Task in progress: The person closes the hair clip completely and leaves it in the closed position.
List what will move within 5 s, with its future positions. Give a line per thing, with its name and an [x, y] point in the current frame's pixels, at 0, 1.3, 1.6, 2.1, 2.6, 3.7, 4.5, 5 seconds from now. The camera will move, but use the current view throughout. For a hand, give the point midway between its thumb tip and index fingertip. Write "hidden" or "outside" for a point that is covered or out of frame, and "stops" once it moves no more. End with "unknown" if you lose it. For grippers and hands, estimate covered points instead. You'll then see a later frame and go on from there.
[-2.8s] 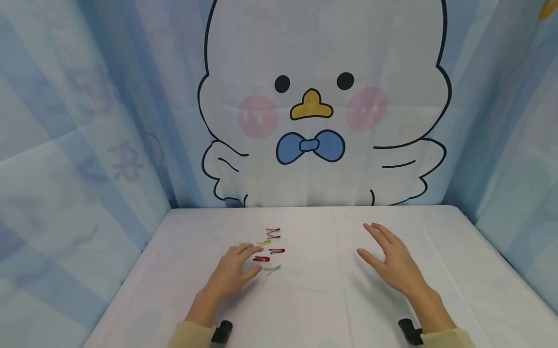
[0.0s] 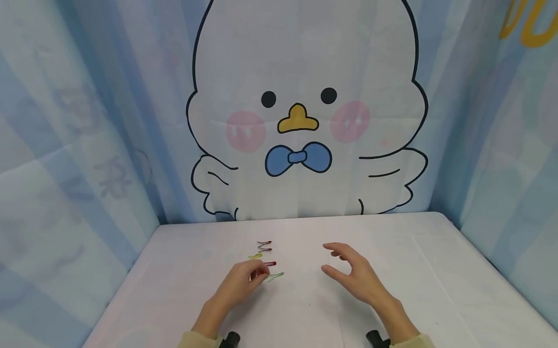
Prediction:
green snap hair clip: [276, 276] [297, 272] [297, 272] [298, 271] [298, 269] [300, 265] [303, 262] [309, 258]
left hand: [270, 274] [290, 269] [291, 269] [294, 271] [293, 267] [293, 263] [289, 261] [272, 258]
right hand: [324, 255] [303, 268] [302, 270] [305, 267] [306, 265] [303, 266] [310, 262] [317, 259]

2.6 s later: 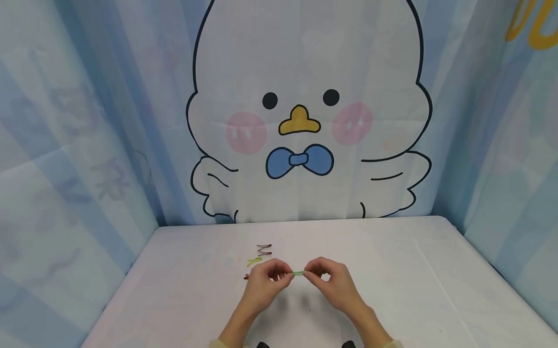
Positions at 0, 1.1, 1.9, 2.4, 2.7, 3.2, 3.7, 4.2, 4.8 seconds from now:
green snap hair clip: [299, 274] [301, 270] [304, 267] [310, 262] [318, 258] [324, 251] [332, 248] [340, 243] [344, 243]
left hand: [294, 272] [294, 268] [290, 266] [272, 263] [261, 262] [252, 262] [250, 264] [250, 266] [249, 269]
right hand: [306, 270] [304, 271] [311, 267] [318, 263] [325, 259] [330, 253] [338, 250] [345, 244] [349, 244]

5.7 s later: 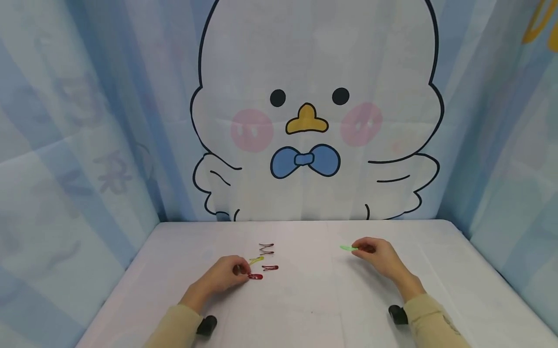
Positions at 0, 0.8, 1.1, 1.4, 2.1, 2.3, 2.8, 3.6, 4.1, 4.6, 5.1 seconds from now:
green snap hair clip: [349, 248] [343, 260] stops
red snap hair clip: [255, 276] [255, 278] [255, 276] [254, 274] [258, 271] [260, 268] [267, 265] [281, 263] [290, 263] [301, 265] [304, 267]
left hand: [252, 274] [251, 276] [251, 275] [251, 273] [253, 269] [256, 267] [262, 263] [275, 260] [284, 260] [295, 262] [298, 264]
right hand: [354, 249] [348, 258] [346, 258] [347, 258] [352, 254] [355, 252] [354, 250] [347, 250] [336, 257] [319, 263] [310, 267]

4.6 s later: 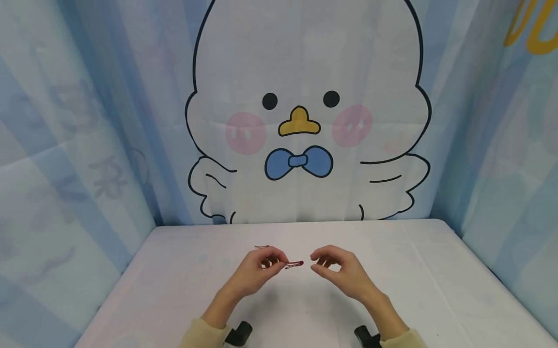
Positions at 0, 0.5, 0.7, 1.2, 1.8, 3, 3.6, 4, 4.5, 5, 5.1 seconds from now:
red snap hair clip: [295, 264] [297, 265] [297, 265] [301, 262] [300, 261] [303, 258] [309, 253] [314, 251] [321, 252] [328, 255] [328, 257]
left hand: [289, 261] [291, 262] [291, 262] [295, 263] [295, 260] [296, 257] [283, 255] [274, 255] [268, 258] [261, 259] [261, 260]
right hand: [312, 261] [303, 265] [302, 265] [306, 261] [306, 260] [307, 261] [315, 256] [321, 254] [327, 255] [333, 257] [333, 258]

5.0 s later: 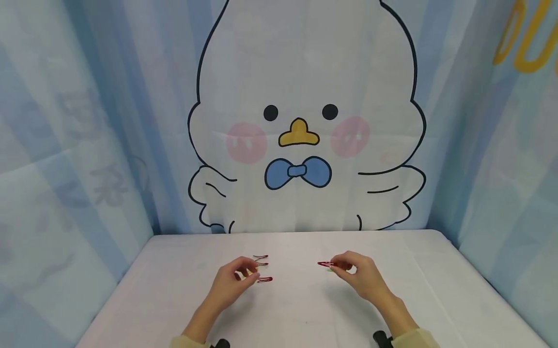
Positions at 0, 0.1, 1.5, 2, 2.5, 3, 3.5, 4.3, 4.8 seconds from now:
red snap hair clip: [327, 264] [327, 266] [337, 275] stops
left hand: [260, 268] [260, 268] [259, 274] [259, 275] [259, 277] [260, 276] [260, 276] [261, 279] [267, 278]
right hand: [332, 265] [332, 267] [340, 273] [341, 278] [342, 276] [347, 268] [346, 265] stops

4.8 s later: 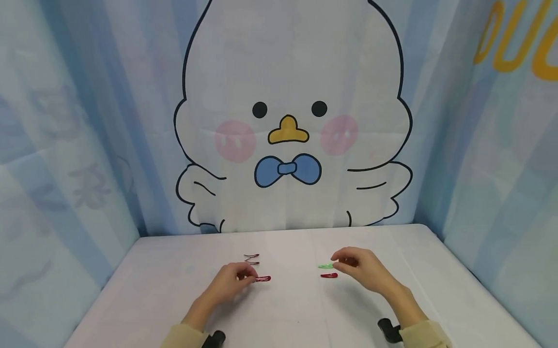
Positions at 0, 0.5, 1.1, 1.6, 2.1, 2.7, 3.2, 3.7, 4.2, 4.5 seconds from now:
red snap hair clip: [262, 278] [262, 276] [268, 274] [276, 276] [289, 282] [290, 284] [289, 283] [291, 278] [294, 277] [302, 271]
left hand: [258, 277] [258, 274] [264, 272] [271, 273] [282, 277] [286, 282] [285, 281] [286, 277] [288, 273] [269, 265]
right hand: [334, 261] [332, 260] [325, 264] [314, 269] [298, 280] [298, 282] [295, 281] [297, 278] [300, 278] [308, 273]

